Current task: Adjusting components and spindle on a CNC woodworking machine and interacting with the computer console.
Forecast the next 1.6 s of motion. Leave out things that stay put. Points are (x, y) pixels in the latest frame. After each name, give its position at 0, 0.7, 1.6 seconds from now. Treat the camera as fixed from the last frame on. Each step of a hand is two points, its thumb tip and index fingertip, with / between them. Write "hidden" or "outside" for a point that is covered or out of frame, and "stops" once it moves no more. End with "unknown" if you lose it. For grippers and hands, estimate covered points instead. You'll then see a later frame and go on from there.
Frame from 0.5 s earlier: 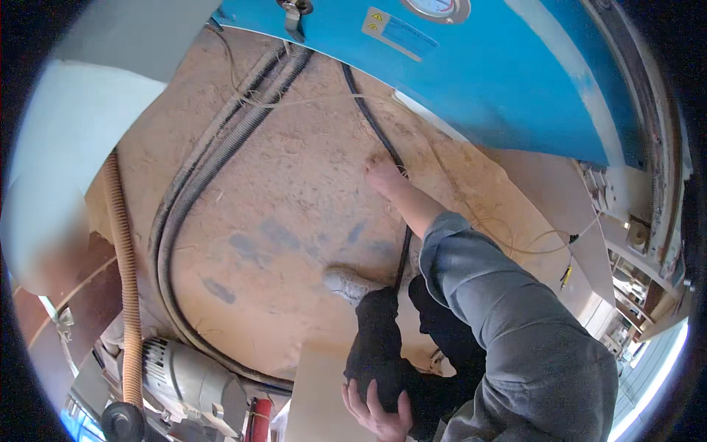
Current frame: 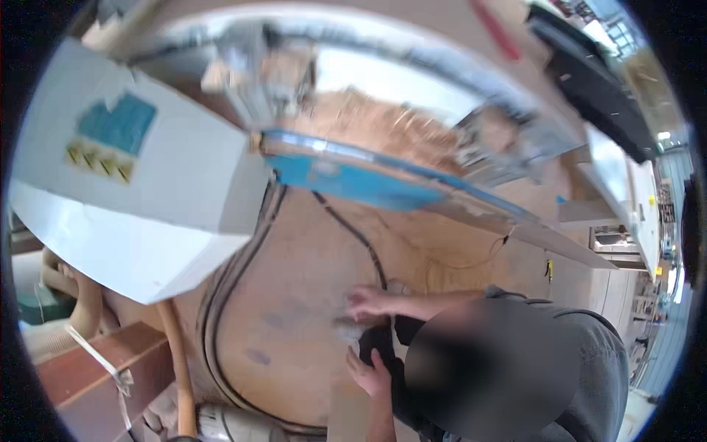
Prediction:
small thin metal piece: hidden (403, 321) (442, 301)
left hand: (375, 351)/(354, 346) (400, 359)/(388, 343) (446, 345)/(431, 323)
right hand: (349, 310)/(347, 307) (430, 331)/(416, 320) (476, 325)/(460, 308)

